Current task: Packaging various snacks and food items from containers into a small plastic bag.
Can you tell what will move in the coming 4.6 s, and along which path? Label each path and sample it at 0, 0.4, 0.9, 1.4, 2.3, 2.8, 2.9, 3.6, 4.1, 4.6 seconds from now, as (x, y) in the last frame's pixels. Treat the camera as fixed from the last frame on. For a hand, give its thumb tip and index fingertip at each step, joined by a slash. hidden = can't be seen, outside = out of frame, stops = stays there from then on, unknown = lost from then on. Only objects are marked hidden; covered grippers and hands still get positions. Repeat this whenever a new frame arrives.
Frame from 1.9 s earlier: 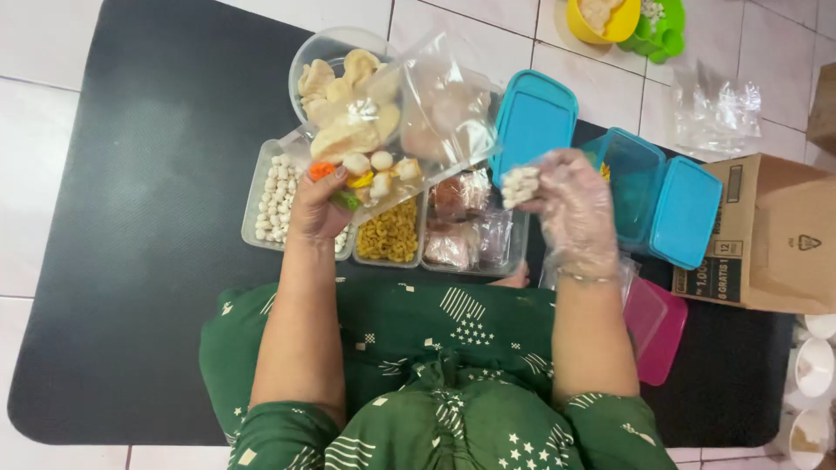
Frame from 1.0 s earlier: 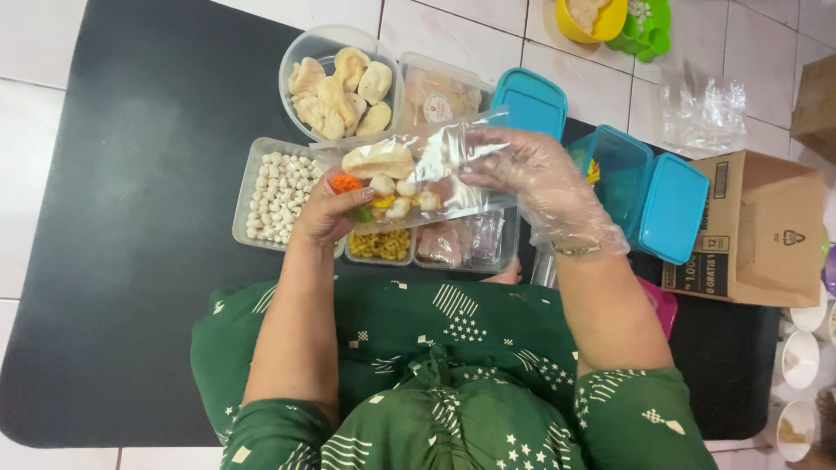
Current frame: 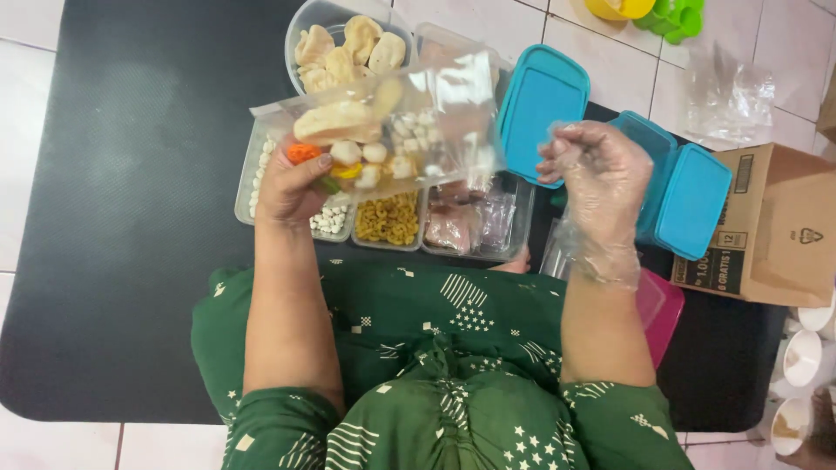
clear zip bag of snacks: (379, 131) (354, 102) (367, 108) (391, 141) (412, 151) (417, 148) (418, 148) (426, 152) (421, 139) (407, 125)
small packet of white balls: (415, 131) (385, 101) (394, 107) (422, 139) (432, 161) (435, 156) (439, 156) (447, 159) (441, 148) (429, 132)
small packet of yellow macaroni: hidden hidden hidden (578, 172) (476, 119) (447, 120) (443, 120) (445, 126) (437, 113) (424, 98)
left hand: (332, 157)/(334, 124) (304, 143)/(297, 107) (314, 146)/(310, 115) (345, 159)/(345, 126) (371, 169)/(373, 144) (373, 165)/(378, 150) (378, 165)/(381, 151) (390, 172)/(392, 144) (381, 163)/(384, 139) (371, 151)/(366, 147)
right hand: (555, 139)/(564, 130) (417, 175)/(410, 168) (401, 171)/(415, 167) (591, 190)/(601, 168) (487, 133)/(490, 89) (479, 130)/(476, 104) (476, 123)/(485, 88) (498, 109)/(485, 93) (548, 73)/(508, 93) (544, 90)/(535, 75)

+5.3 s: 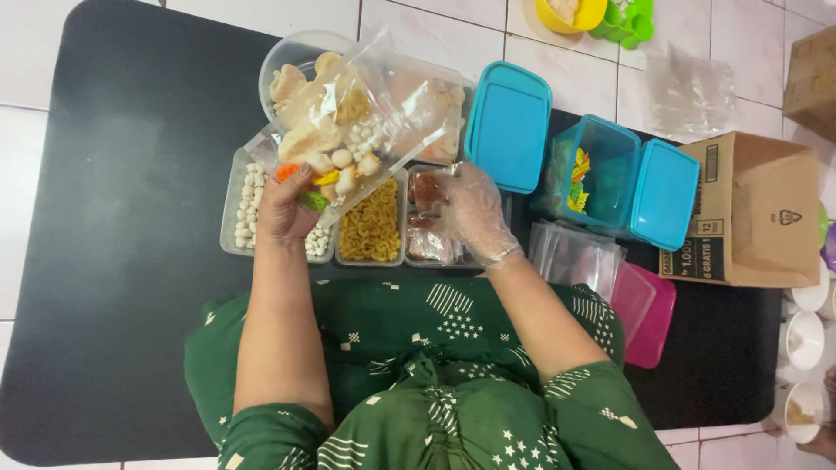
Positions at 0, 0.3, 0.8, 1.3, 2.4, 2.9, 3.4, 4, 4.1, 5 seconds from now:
clear zip bag of snacks: (346, 128) (348, 127) (353, 128) (374, 157) (401, 185) (401, 185) (388, 171) (360, 141) (362, 142) (369, 149)
small packet of white balls: (364, 136) (367, 138) (371, 139) (391, 163) hidden hidden hidden hidden hidden hidden
small packet of yellow macaroni: (353, 104) (357, 107) (361, 108) (384, 133) (412, 161) (411, 160) (399, 147) (372, 123) (374, 123) (381, 132)
red chili powder sachet: (428, 189) (424, 190) (433, 187) (506, 203) (425, 206) (413, 208) (410, 193) (381, 162) (382, 163) (389, 173)
left hand: (313, 164)/(315, 149) (313, 165)/(314, 144) (316, 167)/(313, 146) (335, 177)/(337, 158) (364, 200)/(365, 175) (363, 197)/(365, 175) (350, 186)/(350, 159) (320, 169)/(322, 151) (321, 168)/(321, 147) (330, 175)/(329, 153)
right hand: (434, 180)/(447, 183) (426, 196)/(437, 190) (437, 200)/(452, 169) (513, 196)/(516, 173) (489, 130)/(434, 166) (445, 192)/(433, 171) (472, 173)/(469, 138) (469, 232)/(468, 219) (449, 245)/(452, 227) (471, 242)/(477, 238)

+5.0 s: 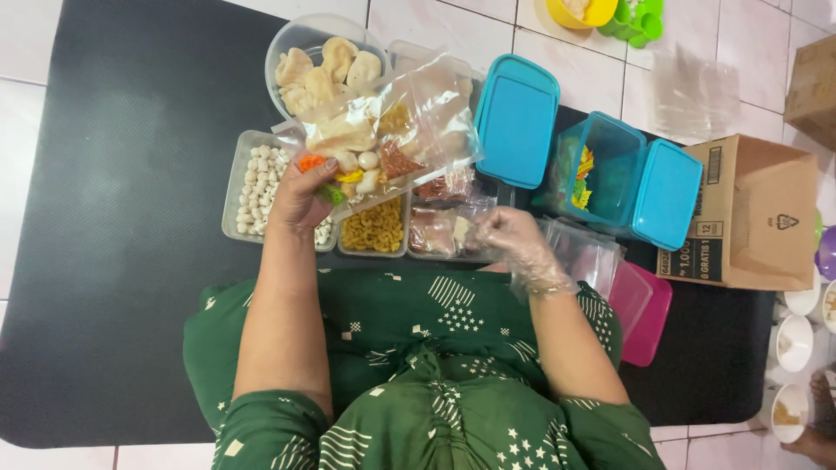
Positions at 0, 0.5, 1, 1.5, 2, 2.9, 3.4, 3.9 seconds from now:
clear zip bag of snacks: (379, 137) (409, 174) (417, 177) (413, 174) (409, 169) (468, 218) (570, 330) (558, 360)
small packet of yellow macaroni: (392, 120) (418, 153) hidden hidden hidden (483, 190) (564, 299) (549, 332)
red chili powder sachet: (398, 162) (424, 199) (427, 200) (428, 196) (417, 193) (473, 239) (587, 354) (587, 373)
beige seasoning sachet: (464, 231) (532, 172) (442, 169) (424, 164) (423, 162) (456, 208) (558, 335) (547, 368)
left hand: (339, 162)/(338, 139) (370, 189)/(372, 164) (374, 188)/(375, 165) (374, 185)/(375, 168) (369, 179)/(370, 166) (428, 222)/(424, 209) (442, 346)/(525, 314) (525, 381)/(540, 339)
right hand: (476, 234)/(482, 231) (543, 172)/(558, 154) (511, 132)/(465, 143) (467, 156)/(463, 131) (465, 160)/(468, 145) (551, 226)/(567, 210) (646, 293)/(650, 289) (666, 341)/(649, 288)

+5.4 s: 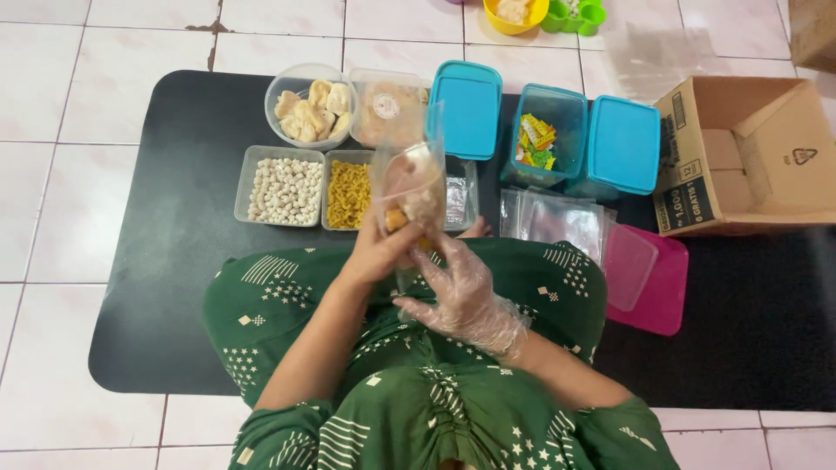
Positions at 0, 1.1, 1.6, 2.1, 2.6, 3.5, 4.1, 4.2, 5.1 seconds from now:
clear zip bag of snacks: (411, 198) (427, 222) (435, 228) (440, 231) (448, 230) (437, 237) (443, 237) (444, 237) (449, 246)
small packet of yellow macaroni: hidden (448, 221) (455, 229) (461, 235) hidden hidden hidden hidden hidden
left hand: (435, 229)/(426, 194) (435, 208)/(425, 214) (437, 215)/(437, 205) (440, 218)/(438, 213) (461, 233)/(465, 227) (436, 225)/(436, 224) (443, 235)/(437, 235) stops
right hand: (389, 301)/(410, 249) (468, 188)/(473, 181) (467, 212)/(476, 204) (474, 214)/(481, 210) (470, 235)/(479, 235) (460, 231)/(462, 229) (459, 239)/(463, 235) (465, 236)/(470, 233) (474, 236)/(486, 238)

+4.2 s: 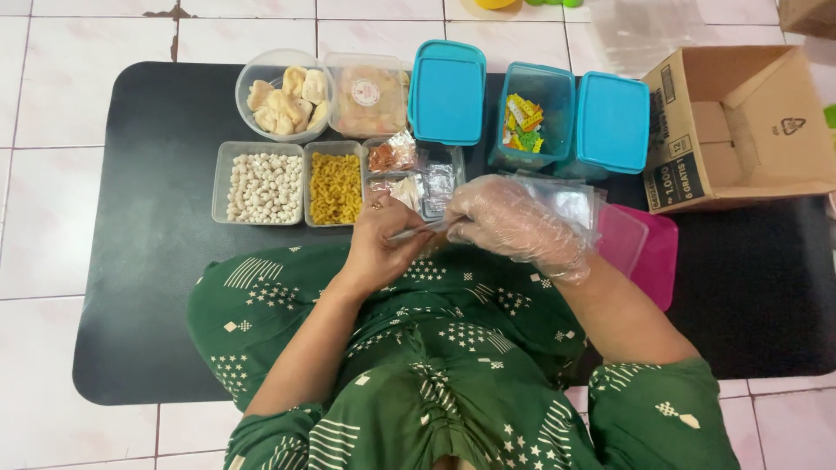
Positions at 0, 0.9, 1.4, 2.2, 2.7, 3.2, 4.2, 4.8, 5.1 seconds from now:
clear zip bag of snacks: (431, 234) (437, 243) (443, 241) (450, 241) (456, 235) (467, 239) (572, 186) (794, 78) (743, 90)
small packet of yellow macaroni: hidden hidden hidden hidden hidden hidden (575, 199) (790, 98) (734, 103)
left hand: (431, 234)/(425, 233) (427, 238)/(425, 235) (448, 241)/(442, 243) (431, 238)/(424, 240) (458, 239)/(450, 239) (464, 239)/(456, 240) (499, 175)/(501, 149) (529, 171)/(531, 154) (526, 200)/(532, 190)
right hand: (453, 232)/(458, 229) (462, 231)/(475, 232) (454, 248)/(458, 244) (480, 242)/(501, 247) (467, 244)/(472, 244) (483, 245)/(490, 250) (618, 203)/(607, 199) (822, 110)/(805, 111) (754, 112)/(747, 110)

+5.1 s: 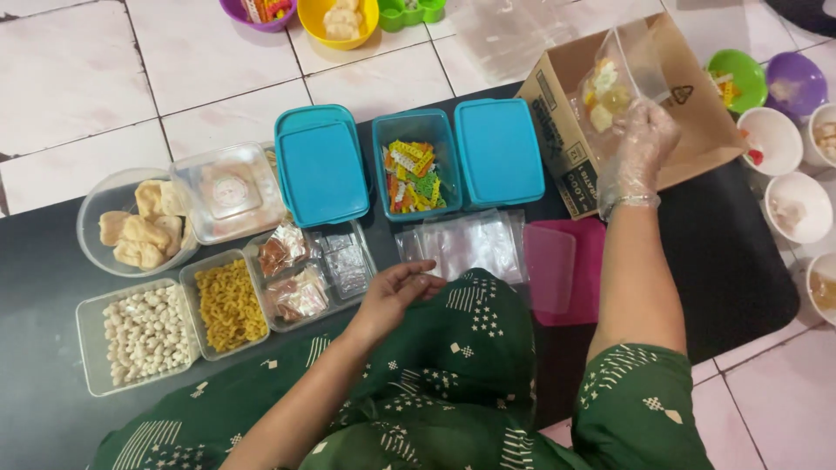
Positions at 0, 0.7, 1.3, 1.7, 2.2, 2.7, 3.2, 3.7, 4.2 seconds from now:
clear zip bag of snacks: (620, 85) (572, 94) (568, 86) stops
blue plastic lid: (324, 172) (324, 172) (324, 172) (324, 172) (316, 164) (311, 131) (413, 145) (413, 159) (411, 162)
left hand: (426, 279)/(432, 262) (389, 291)/(393, 277) (333, 251)/(330, 243) (341, 301)/(341, 288) (322, 317)/(322, 306) (327, 347)/(331, 340) (315, 346)/(324, 336) stops
right hand: (638, 105)/(631, 103) (560, 130)/(584, 106) (485, 202)/(487, 196) (359, 221)/(346, 210) (335, 210)/(338, 211) (351, 153)/(344, 158) (432, 174)/(437, 191) (434, 214)/(433, 212) (308, 240)/(301, 225)

